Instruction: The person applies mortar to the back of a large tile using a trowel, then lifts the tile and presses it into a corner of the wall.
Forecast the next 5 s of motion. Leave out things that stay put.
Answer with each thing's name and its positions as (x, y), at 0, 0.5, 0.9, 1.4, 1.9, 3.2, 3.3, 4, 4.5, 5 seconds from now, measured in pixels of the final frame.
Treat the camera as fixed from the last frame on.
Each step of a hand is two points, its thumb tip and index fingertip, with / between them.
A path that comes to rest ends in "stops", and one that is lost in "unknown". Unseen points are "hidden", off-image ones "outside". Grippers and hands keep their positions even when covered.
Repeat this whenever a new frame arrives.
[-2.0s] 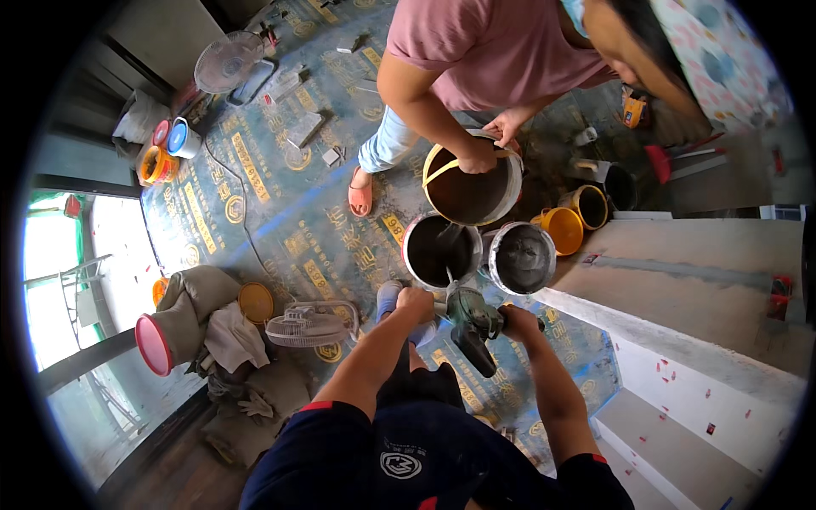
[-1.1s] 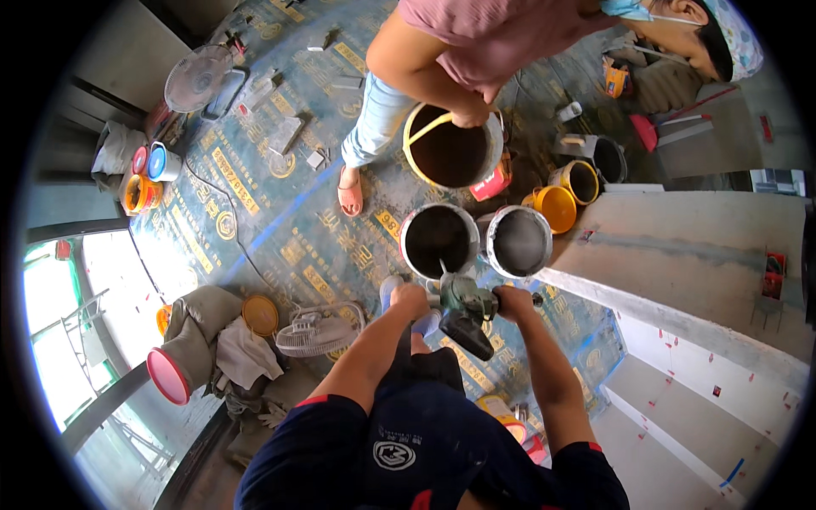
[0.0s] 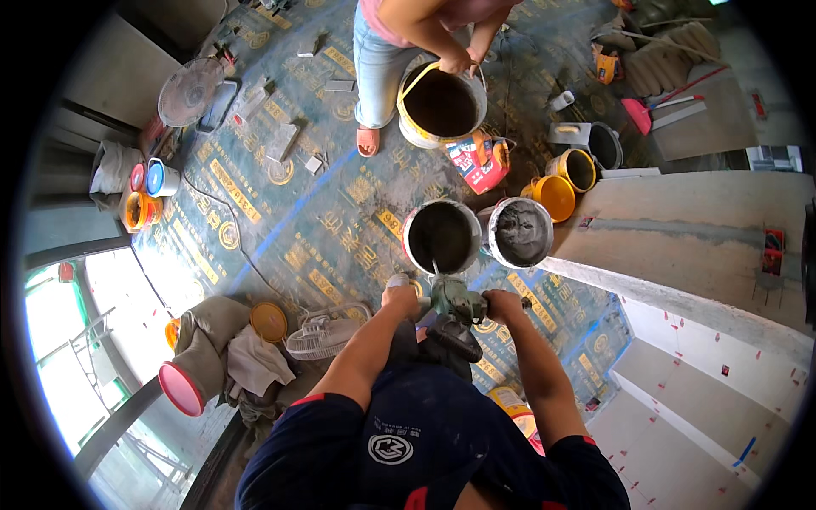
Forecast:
green electric mortar mixer: (455, 303) (448, 304) (442, 311) (429, 313) (425, 315) (427, 313) (429, 312) (426, 313) (429, 300) (454, 299)
left hand: (414, 306)/(410, 299) (408, 307)/(403, 300) (400, 310)/(395, 304) (389, 308)/(386, 302) (387, 312)/(383, 304) (385, 317)/(380, 310) (387, 316)/(383, 309) (385, 318)/(380, 309) (388, 301)/(385, 290) (434, 276)/(437, 265)
right hand: (488, 307)/(486, 302) (480, 311)/(478, 305) (470, 322)/(472, 314) (462, 321)/(462, 318) (460, 329)/(458, 324) (462, 328)/(460, 319) (459, 327)/(460, 318) (458, 333)/(458, 317) (456, 326)/(458, 311) (461, 329)/(470, 316)

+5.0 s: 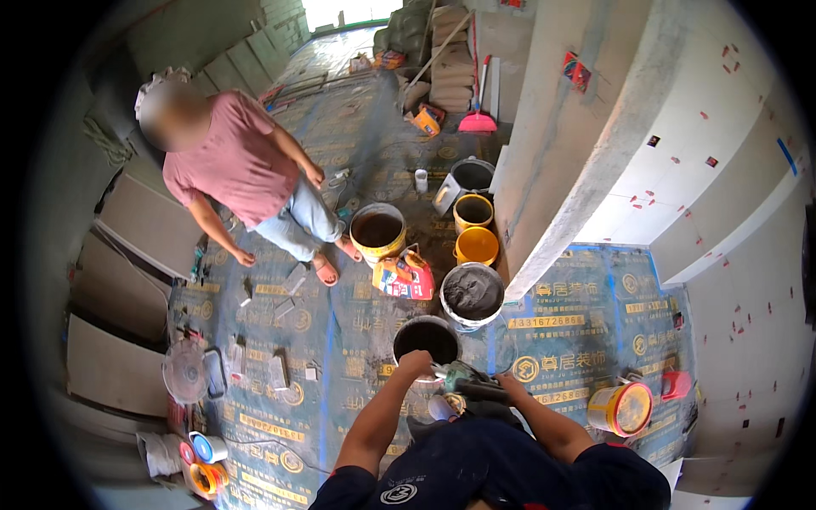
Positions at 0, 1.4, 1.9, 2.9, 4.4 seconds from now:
green electric mortar mixer: (464, 379) (609, 420) (616, 422) (605, 397) (483, 197)
left hand: (430, 377)/(428, 368) (621, 408)/(623, 400) (631, 404)/(629, 397) (609, 363)/(603, 358) (464, 463)/(468, 467)
right hand: (494, 393)/(493, 379) (572, 442)/(569, 433) (583, 447)/(581, 438) (579, 436)/(579, 423) (485, 216)/(488, 219)

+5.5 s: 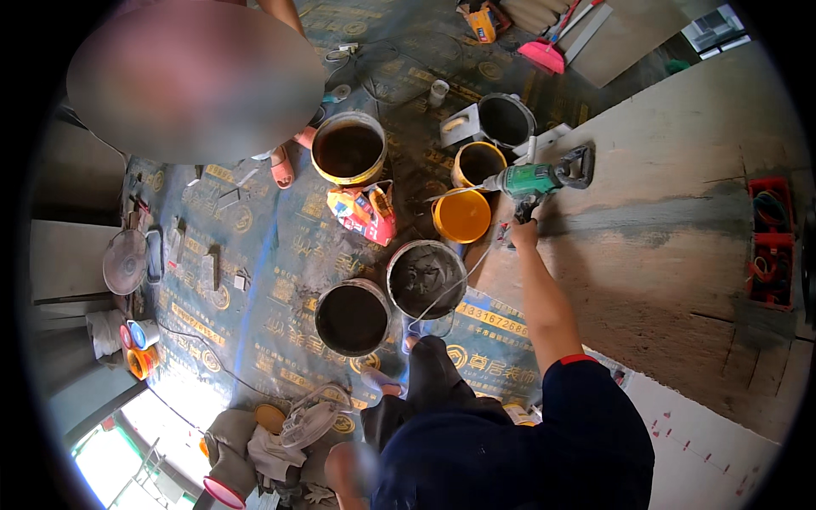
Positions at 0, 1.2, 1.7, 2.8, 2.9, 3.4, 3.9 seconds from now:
left hand: (348, 451)/(349, 448) (362, 461)/(365, 464) (365, 462)/(369, 467) (421, 481)/(426, 479) (438, 483)/(443, 482) (550, 433)/(556, 429) (557, 437)/(562, 432)
right hand: (512, 218)/(528, 220) (476, 326)/(479, 325) (470, 261)/(463, 272) (421, 296)/(435, 293) (424, 285)/(438, 286) (428, 260)/(436, 254) (413, 256)/(420, 250)

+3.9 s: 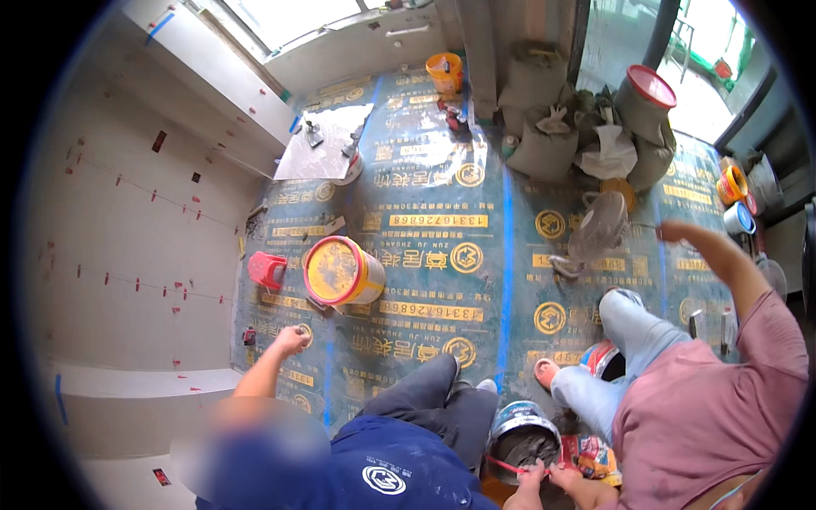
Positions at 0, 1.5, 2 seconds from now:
white mortar bucket with red handle: (524, 440) (410, 165) (414, 168)
left hand: (312, 336)/(307, 340) (257, 382)/(261, 389) (358, 415)/(365, 421)
right hand: (540, 457)/(536, 466) (421, 164)/(423, 167) (432, 186)/(429, 191)

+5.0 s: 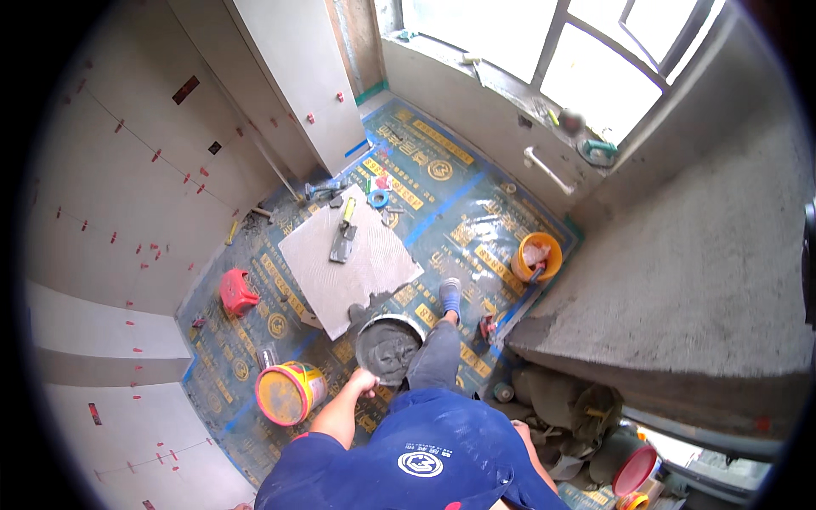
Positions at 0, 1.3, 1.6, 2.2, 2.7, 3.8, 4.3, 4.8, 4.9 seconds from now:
trowel with lime-green handle: (344, 236) (344, 236) (344, 236) (344, 236) (338, 243) (316, 276) (347, 363) (347, 350) (349, 345)
left hand: (378, 379)/(378, 386) (483, 335)/(484, 339) (501, 254)/(500, 258) (525, 267)/(527, 266) (417, 287)/(419, 292) (410, 288)/(413, 290) (580, 334)/(588, 331) (568, 355)/(579, 348) (568, 355)/(579, 349)
right hand: (505, 424)/(504, 425) (453, 144)/(458, 147) (426, 131)/(428, 132) (383, 223)/(381, 222) (344, 231)/(339, 222) (324, 260)/(317, 246) (339, 357)/(331, 357) (343, 339)/(336, 341) (346, 334)/(338, 336)

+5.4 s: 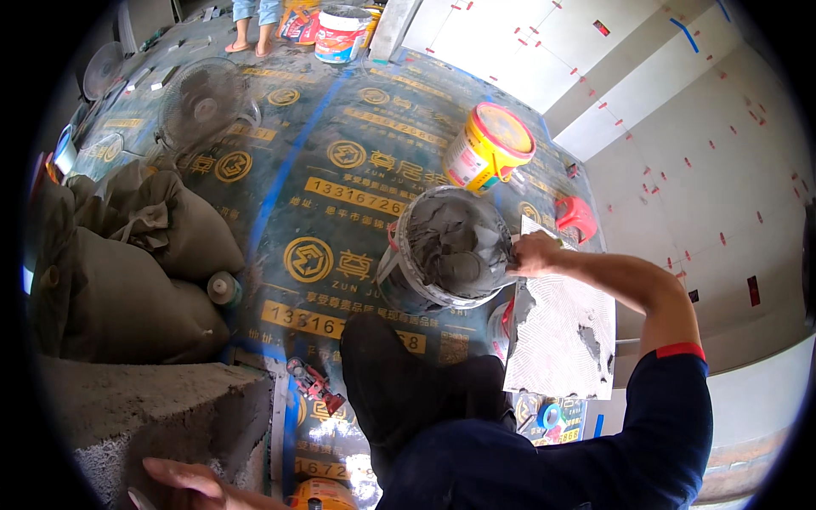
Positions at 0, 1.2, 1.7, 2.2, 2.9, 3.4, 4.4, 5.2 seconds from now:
trowel with lime-green handle: (505, 255) (609, 276) (601, 350) (609, 368) stops
right hand: (508, 270)/(525, 262) (600, 317)/(600, 322) (583, 371)/(576, 380) (617, 408)/(603, 396) (616, 394)/(596, 401) (599, 423)/(582, 416) (613, 474)/(603, 474) (601, 389)/(591, 393)

